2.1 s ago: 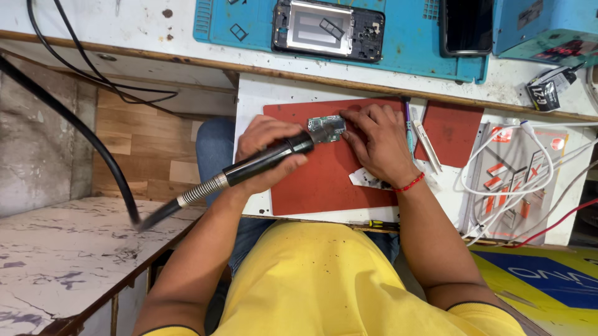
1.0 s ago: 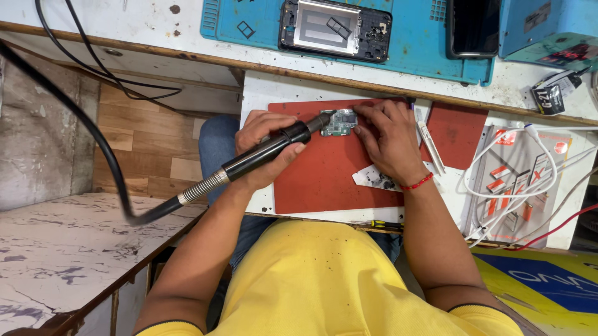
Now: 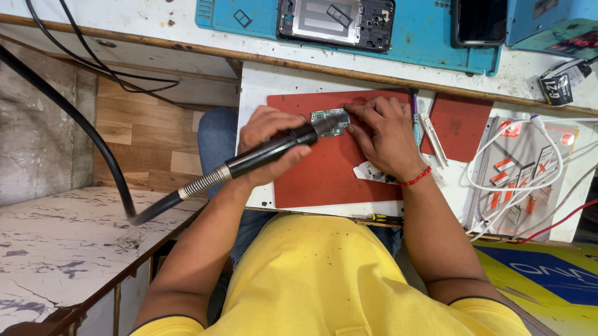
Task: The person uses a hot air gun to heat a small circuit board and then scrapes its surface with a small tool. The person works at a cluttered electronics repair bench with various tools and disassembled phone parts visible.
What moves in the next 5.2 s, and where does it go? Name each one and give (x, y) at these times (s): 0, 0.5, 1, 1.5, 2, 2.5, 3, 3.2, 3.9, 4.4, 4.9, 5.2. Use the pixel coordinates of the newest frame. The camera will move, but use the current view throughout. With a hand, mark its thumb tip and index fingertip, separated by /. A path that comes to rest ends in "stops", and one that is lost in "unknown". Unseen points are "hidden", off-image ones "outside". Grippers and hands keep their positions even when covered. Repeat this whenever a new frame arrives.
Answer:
small green circuit board: (330, 122) (332, 125) (338, 121) (336, 130) (338, 128) (338, 130) (334, 134) (334, 135) (334, 128) (332, 124) (337, 117) (338, 117)

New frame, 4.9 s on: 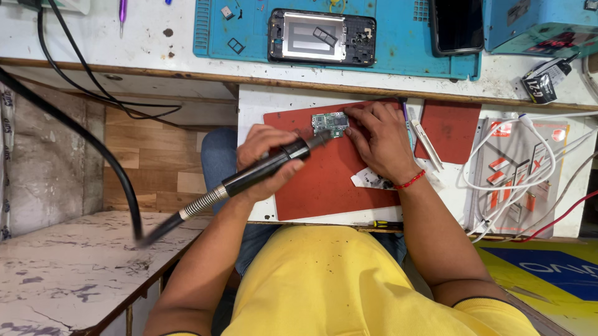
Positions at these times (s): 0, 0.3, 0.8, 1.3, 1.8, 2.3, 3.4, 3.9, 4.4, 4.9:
left hand: (301, 160)/(292, 138) (303, 159)/(293, 137) (292, 152)/(279, 132) (299, 161)/(289, 140) (298, 153)/(286, 133) (296, 154)/(284, 136) (304, 162)/(295, 139) (301, 154)/(289, 134) (296, 154)/(284, 134) (302, 160)/(292, 139)
right hand: (349, 131)/(348, 113) (347, 131)/(347, 112) (350, 129)/(349, 110) (348, 134)/(347, 114) (343, 139)/(340, 119) (344, 139)/(340, 120) (342, 140)/(339, 121) (342, 140)/(340, 120) (358, 128)/(358, 109) (354, 129)/(353, 111)

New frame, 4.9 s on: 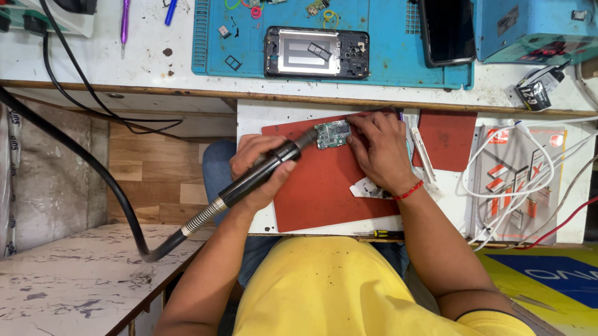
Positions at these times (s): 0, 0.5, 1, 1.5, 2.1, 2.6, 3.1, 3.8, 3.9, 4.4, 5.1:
black hot air gun: (260, 174) (266, 172) (274, 179) (272, 178) (270, 176) (264, 174) (259, 170) (263, 172) (269, 179) (265, 176) (262, 175)
small green circuit board: (333, 133) (329, 137) (328, 136) (328, 137) (329, 139) (327, 138) (331, 132) (323, 142) (323, 141) (322, 139) (329, 134)
left hand: (298, 169)/(287, 148) (304, 173)/(295, 147) (311, 179)/(299, 154) (310, 181)/(300, 157) (306, 172)/(294, 149) (301, 170)/(291, 149) (297, 169)/(288, 148) (302, 173)/(293, 149) (304, 175)/(293, 150) (299, 169)/(289, 149) (294, 167)/(285, 149)
right hand: (349, 137)/(348, 118) (346, 140)/(344, 121) (346, 139)/(342, 120) (345, 140)/(342, 120) (345, 141)/(343, 122) (344, 152)/(338, 123) (345, 146)/(342, 120) (341, 148)/(335, 128) (341, 148)/(336, 127) (341, 145)/(337, 125) (347, 138)/(345, 119)

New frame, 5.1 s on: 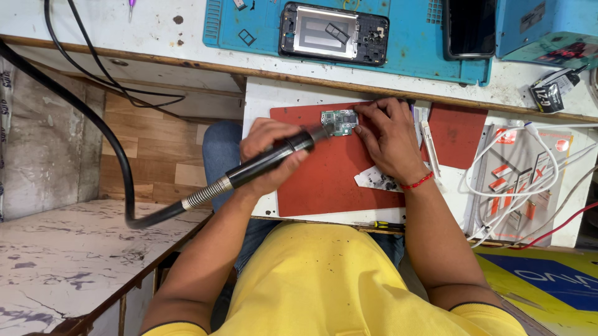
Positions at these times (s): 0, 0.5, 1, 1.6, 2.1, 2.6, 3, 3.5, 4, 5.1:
small green circuit board: (339, 122) (332, 130) (335, 127) (336, 123) (334, 126) (332, 130) (332, 129) (329, 132) (343, 123) (343, 122)
right hand: (357, 129)/(357, 109) (352, 135)/(349, 115) (354, 132)/(352, 113) (355, 129)/(355, 111) (352, 131)/(351, 112) (351, 134)/(350, 114) (351, 135)/(350, 115) (349, 138)/(347, 119) (361, 130)/(363, 108) (360, 133)/(357, 111)

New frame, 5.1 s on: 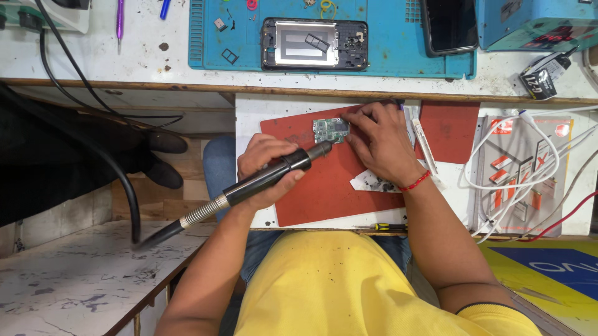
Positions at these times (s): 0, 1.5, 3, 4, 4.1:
black hot air gun: (266, 176) (270, 173) (274, 170) (263, 172) (254, 167)
left hand: (302, 168)/(291, 145) (304, 166)/(291, 141) (311, 173)/(300, 141) (299, 167)/(288, 142) (292, 160)/(280, 136)

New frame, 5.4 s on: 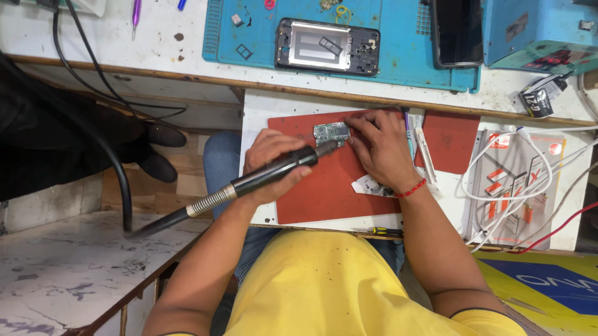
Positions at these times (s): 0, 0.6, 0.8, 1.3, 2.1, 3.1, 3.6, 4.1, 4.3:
black hot air gun: (275, 171) (271, 172) (269, 168) (273, 172) (264, 164) (268, 170) stops

